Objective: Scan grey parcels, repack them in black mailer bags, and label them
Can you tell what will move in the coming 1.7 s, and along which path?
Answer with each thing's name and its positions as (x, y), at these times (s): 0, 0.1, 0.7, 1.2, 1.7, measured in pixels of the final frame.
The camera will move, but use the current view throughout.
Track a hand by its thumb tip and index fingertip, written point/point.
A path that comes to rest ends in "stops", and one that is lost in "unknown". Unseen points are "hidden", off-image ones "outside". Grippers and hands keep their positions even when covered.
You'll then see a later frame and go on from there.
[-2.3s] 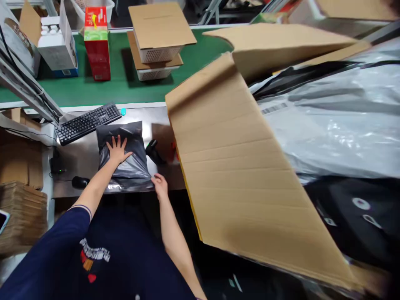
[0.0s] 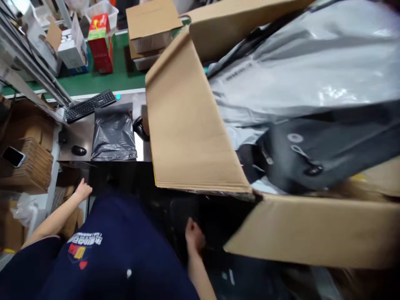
right hand: (190, 215)/(183, 221) (164, 198)/(162, 198) (144, 157)/(133, 153) (135, 141)/(134, 145) (129, 132)/(136, 131)

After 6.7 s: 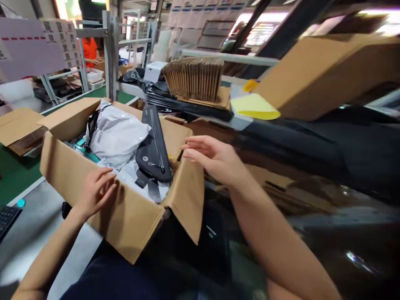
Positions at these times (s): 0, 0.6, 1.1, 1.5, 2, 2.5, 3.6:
black zippered sling bag: (153, 146) (153, 146) (176, 118) (182, 95) (154, 148) stops
grey plastic parcel: (119, 136) (119, 136) (92, 140) (87, 143) stops
grey plastic parcel: (134, 178) (134, 178) (134, 178) (148, 176) (124, 116) hidden (53, 270)
left hand: (113, 184)/(117, 175) (133, 144)/(132, 128) (102, 161)/(96, 156) (142, 163)/(139, 155) (79, 81)/(79, 92) outside outside/(49, 299)

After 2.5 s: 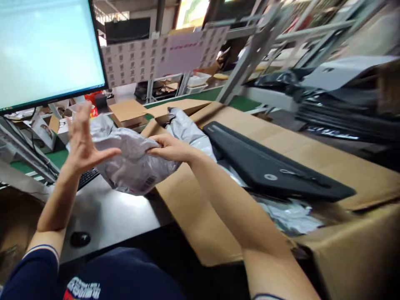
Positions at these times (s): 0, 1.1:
left hand: (116, 144)/(94, 109) (108, 236)/(111, 228)

